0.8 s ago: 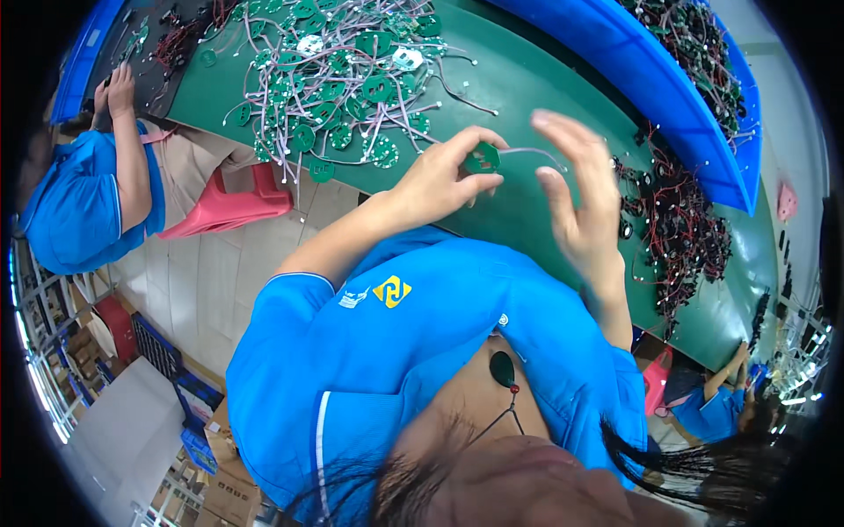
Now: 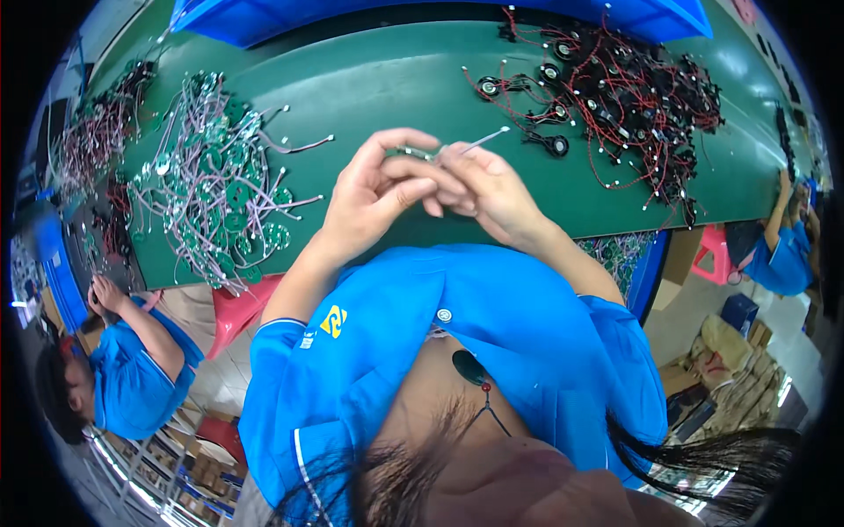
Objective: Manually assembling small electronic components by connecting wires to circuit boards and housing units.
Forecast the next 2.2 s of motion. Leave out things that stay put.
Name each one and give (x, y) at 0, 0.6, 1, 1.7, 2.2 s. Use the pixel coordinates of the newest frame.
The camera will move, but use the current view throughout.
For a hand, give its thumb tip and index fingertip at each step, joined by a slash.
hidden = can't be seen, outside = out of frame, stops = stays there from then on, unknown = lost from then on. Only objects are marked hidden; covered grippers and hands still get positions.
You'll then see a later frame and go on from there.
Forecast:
round green circuit board with wire: (419, 153) (410, 162) (379, 143) (395, 126) (398, 137)
black housing with red-black wire: (549, 145) (543, 130) (552, 86) (457, 67) (410, 79)
left hand: (424, 176)/(430, 148) (412, 157)/(419, 165) (385, 135)/(396, 129) (385, 143)/(398, 127) (388, 153)/(402, 126)
right hand: (452, 156)/(439, 165) (547, 132)/(555, 119) (526, 93)/(541, 77) (459, 64)/(458, 44) (414, 77)/(418, 56)

